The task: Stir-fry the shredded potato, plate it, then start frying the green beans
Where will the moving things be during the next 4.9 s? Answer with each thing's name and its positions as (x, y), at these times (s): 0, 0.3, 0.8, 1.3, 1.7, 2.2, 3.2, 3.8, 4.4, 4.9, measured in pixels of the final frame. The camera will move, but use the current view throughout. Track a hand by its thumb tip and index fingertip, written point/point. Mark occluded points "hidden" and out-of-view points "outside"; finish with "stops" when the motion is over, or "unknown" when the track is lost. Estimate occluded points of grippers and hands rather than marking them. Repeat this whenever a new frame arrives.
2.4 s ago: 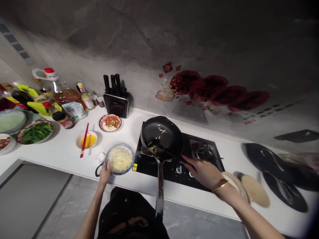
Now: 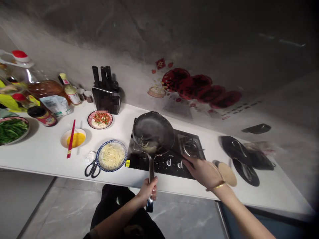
black frying pan with steel handle: (153, 133) (154, 134) (155, 134) (155, 134) (141, 125) (104, 131) (107, 131) (103, 120) (105, 124) (103, 119)
black spatula with red band: (168, 150) (167, 157) (159, 135) (185, 148) (180, 162) (121, 164) (130, 175) (113, 176) (130, 180) (123, 181)
left hand: (158, 176)/(153, 184) (158, 177)/(153, 182) (161, 175)/(158, 177) (157, 177)/(150, 181) (140, 181)/(134, 184) (88, 192)/(85, 196) (74, 188)/(73, 188) (78, 186)/(76, 188) (68, 185)/(67, 187) (65, 186)/(65, 187)
right hand: (183, 160)/(178, 155) (181, 165)/(176, 159) (169, 145)/(166, 141) (202, 160)/(195, 155) (195, 173)/(185, 166) (143, 180)/(137, 169) (143, 195)/(140, 183) (129, 206)/(126, 191) (144, 207)/(141, 196) (136, 199)/(132, 203)

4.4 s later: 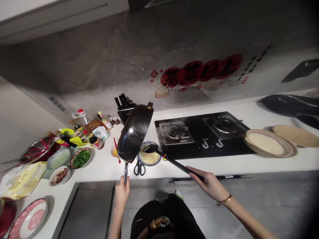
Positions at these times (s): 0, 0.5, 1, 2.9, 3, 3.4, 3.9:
black frying pan with steel handle: (135, 132) (133, 129) (124, 127) (81, 198) outside hidden hidden
black spatula with red band: (170, 160) (167, 168) (162, 165) hidden outside outside outside
left hand: (128, 179)/(128, 181) (127, 178)/(127, 181) (129, 180)/(128, 184) outside outside unknown
right hand: (191, 174)/(186, 170) (184, 179)/(182, 184) (179, 185)/(176, 186) unknown

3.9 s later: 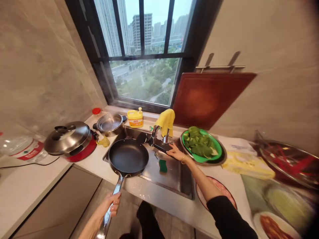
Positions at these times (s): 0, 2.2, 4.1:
black frying pan with steel handle: (129, 157) (148, 156) hidden
black spatula with red band: (159, 147) (153, 156) (153, 156)
left hand: (123, 191)/(116, 196) (122, 160)/(122, 158) unknown
right hand: (165, 151)/(167, 156) (153, 162)/(154, 162) (155, 160)/(156, 162)

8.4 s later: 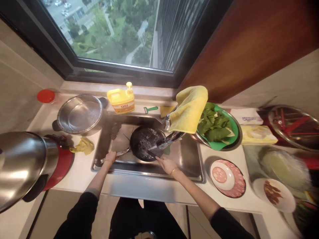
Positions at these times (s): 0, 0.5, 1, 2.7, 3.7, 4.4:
black frying pan with steel handle: (147, 143) (147, 143) (151, 144) (124, 135) (106, 219) hidden
black spatula with red band: (153, 154) (164, 142) hidden (153, 163) outside hidden
left hand: (118, 158)/(116, 155) (118, 158)/(117, 156) (128, 158)/(124, 164) (70, 237)/(72, 236) outside unknown
right hand: (161, 162)/(157, 157) (172, 145)/(174, 143) unknown

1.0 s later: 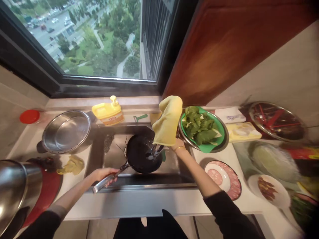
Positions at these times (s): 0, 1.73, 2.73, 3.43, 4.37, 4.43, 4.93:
black frying pan with steel handle: (144, 153) (133, 167) hidden hidden hidden hidden hidden
black spatula with red band: hidden (147, 174) outside hidden hidden hidden hidden
left hand: (121, 172)/(116, 179) outside outside unknown

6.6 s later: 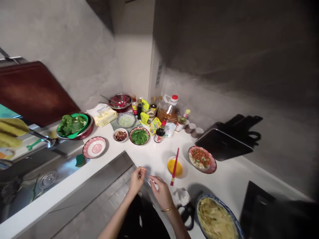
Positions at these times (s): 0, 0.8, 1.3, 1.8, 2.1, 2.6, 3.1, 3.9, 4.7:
blue patterned bowl of shredded potato: (218, 218) (218, 218) (218, 218) (218, 218) (218, 218) (218, 218) (218, 218) (217, 221) (228, 232)
pair of red chopsticks: hidden (121, 99) (122, 99) (113, 114) (137, 145) outside outside outside outside
left hand: (147, 171)/(147, 171) (108, 127)/(111, 131) (105, 123)/(108, 128) unknown
right hand: (152, 180)/(147, 175) (120, 103)/(122, 103) (121, 101)/(124, 101) (112, 112)/(112, 117) (140, 154)/(138, 148) outside outside outside outside

